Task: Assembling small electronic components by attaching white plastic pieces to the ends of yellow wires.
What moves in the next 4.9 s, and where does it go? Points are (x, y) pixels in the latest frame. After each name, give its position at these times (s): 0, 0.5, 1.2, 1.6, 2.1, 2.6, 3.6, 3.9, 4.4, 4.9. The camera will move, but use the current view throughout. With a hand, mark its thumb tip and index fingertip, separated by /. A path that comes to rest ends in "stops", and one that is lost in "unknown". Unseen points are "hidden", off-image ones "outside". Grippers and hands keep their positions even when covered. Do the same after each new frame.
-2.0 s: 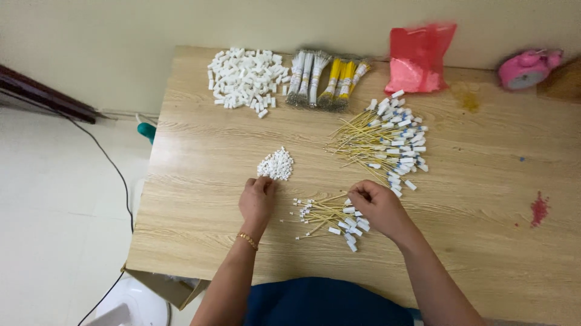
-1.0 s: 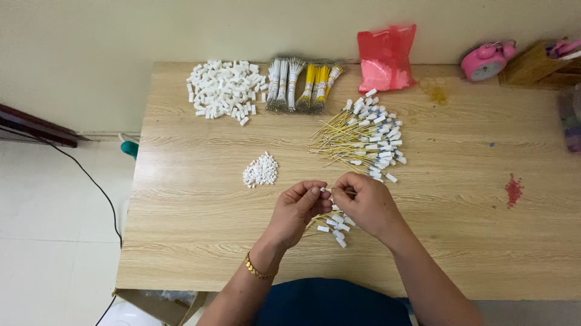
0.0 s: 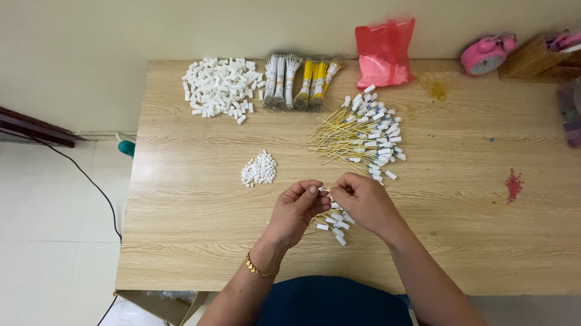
yellow wire with white connector: hidden hidden (358, 170) (359, 168) (357, 178) (331, 185) (320, 189) (319, 190) (318, 193) (327, 195)
left hand: (312, 188)/(319, 185) (314, 191)/(321, 187) (302, 197)/(303, 195) (298, 200)/(297, 194) (354, 184)/(353, 167) (313, 193)/(314, 194) (313, 190)/(315, 190) (310, 192)/(316, 192) (312, 193)/(314, 193) (249, 193)/(246, 190)
right hand: (334, 191)/(337, 195) (331, 194)/(334, 196) (340, 189)/(343, 189) (373, 185)/(382, 182) (369, 181)/(370, 175) (371, 171)/(375, 164) (326, 191)/(327, 192) (325, 192)/(325, 193) (324, 196)/(325, 196) (330, 198)/(333, 202)

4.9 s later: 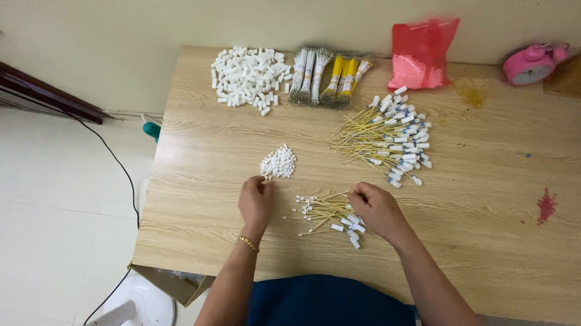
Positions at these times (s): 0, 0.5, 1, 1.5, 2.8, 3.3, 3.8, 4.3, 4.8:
yellow wire with white connector: hidden hidden hidden hidden (377, 169) (378, 170) (383, 190) (360, 186) (350, 188)
left hand: (267, 184)/(263, 181) (276, 182)/(271, 180) (334, 188)/(337, 183) (336, 191)/(341, 184) (326, 198)/(330, 196) (317, 195)/(315, 185) (371, 192)/(372, 171) (335, 191)/(336, 193) (334, 187)/(343, 187)
right hand: (350, 197)/(352, 201) (350, 196)/(351, 200) (356, 193)/(359, 198) (356, 195)/(361, 198) (344, 197)/(347, 198) (388, 188)/(396, 187) (390, 196)/(392, 184) (408, 186)/(408, 174) (356, 190)/(356, 191)

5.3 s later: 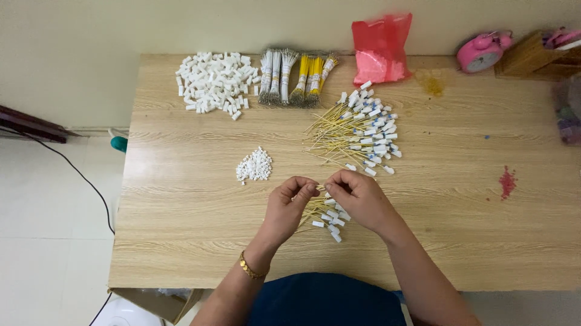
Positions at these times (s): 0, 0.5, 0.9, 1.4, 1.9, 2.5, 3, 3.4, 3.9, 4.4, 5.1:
yellow wire with white connector: (331, 160) (331, 160) (331, 160) (331, 160) (331, 160) (331, 160) (331, 160) (331, 160) (335, 161) (345, 179) (324, 186)
small white plastic cap: (243, 183) (243, 183) (246, 184) (275, 183) (315, 183) (321, 187) hidden hidden hidden hidden hidden
left hand: (313, 188)/(318, 187) (309, 189)/(311, 188) (248, 185)/(240, 186) (270, 189)/(270, 188) (309, 183)/(315, 178) (313, 187)/(320, 182) (314, 191)/(319, 188) (290, 199)/(292, 195) (296, 198)/(295, 190) (338, 183)/(340, 173) (317, 189)/(319, 189)
right hand: (328, 187)/(328, 190) (323, 187)/(324, 190) (327, 187)/(330, 193) (326, 191)/(328, 194) (331, 187)/(333, 189) (331, 191)/(334, 192) (325, 191)/(328, 192) (359, 180)/(364, 173) (352, 173)/(356, 168) (358, 182)/(359, 176) (326, 190)/(328, 178)

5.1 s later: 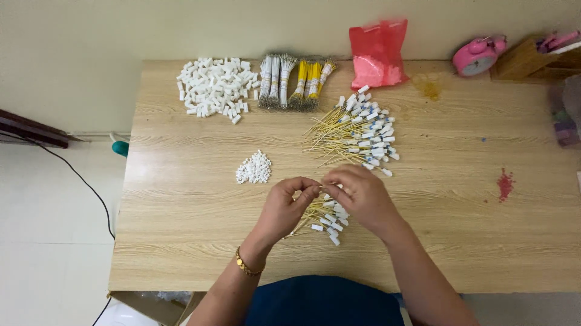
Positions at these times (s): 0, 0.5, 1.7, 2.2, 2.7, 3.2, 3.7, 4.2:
left hand: (316, 189)/(318, 189) (311, 188)/(316, 184) (271, 187)/(267, 184) (267, 182)/(264, 182) (305, 191)/(306, 185) (310, 192)/(313, 188) stops
right hand: (324, 189)/(326, 178) (325, 185)/(325, 186) (325, 194)/(325, 195) stops

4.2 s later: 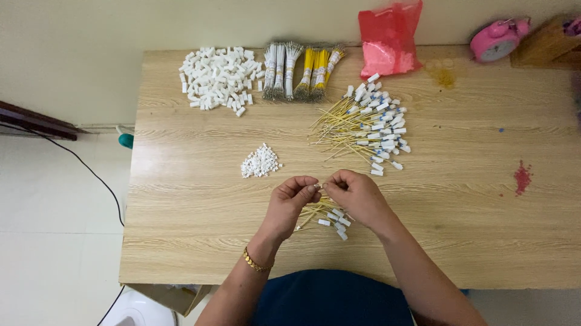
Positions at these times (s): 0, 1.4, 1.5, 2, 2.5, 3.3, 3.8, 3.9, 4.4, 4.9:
yellow wire with white connector: hidden (349, 158) (351, 171) (350, 186) (324, 183) (322, 183) (322, 182) (322, 183) (322, 186) (329, 183)
left hand: (312, 187)/(316, 183) (320, 189)/(319, 174) (341, 186)/(340, 168) (318, 194)/(316, 194) (317, 187)/(320, 188) (316, 186)/(320, 185) (313, 186)/(319, 185) (314, 185)/(319, 184) (312, 187)/(317, 187) (280, 168)/(280, 167)
right hand: (327, 186)/(329, 189) (364, 174)/(368, 171) (361, 177)/(361, 174) (388, 186)/(384, 184) (329, 186)/(330, 185) (327, 188)/(328, 189) (329, 185)/(328, 186) (328, 185)/(328, 186) (328, 191)/(329, 193) (333, 185)/(333, 188)

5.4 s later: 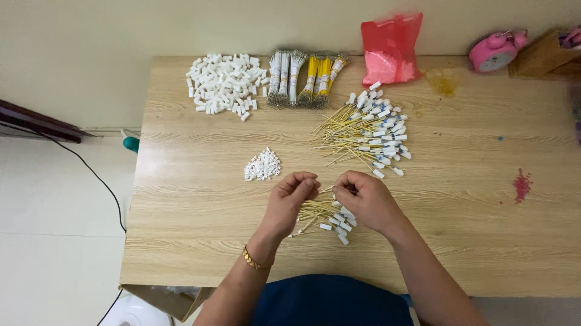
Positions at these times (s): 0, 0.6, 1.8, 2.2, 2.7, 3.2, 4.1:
yellow wire with white connector: hidden hidden (360, 162) (356, 193) (337, 188) (328, 187) (331, 190)
left hand: (310, 181)/(315, 179) (317, 189)/(323, 185) (305, 192)/(303, 186) (355, 198)/(356, 192) (323, 193)/(325, 193) (318, 191)/(324, 188) (284, 173)/(277, 169)
right hand: (335, 191)/(337, 194) (333, 194)/(337, 195) (370, 179)/(373, 172) (370, 191)/(366, 191) (366, 177)/(367, 172) (335, 190)/(334, 191) (335, 193)/(336, 195)

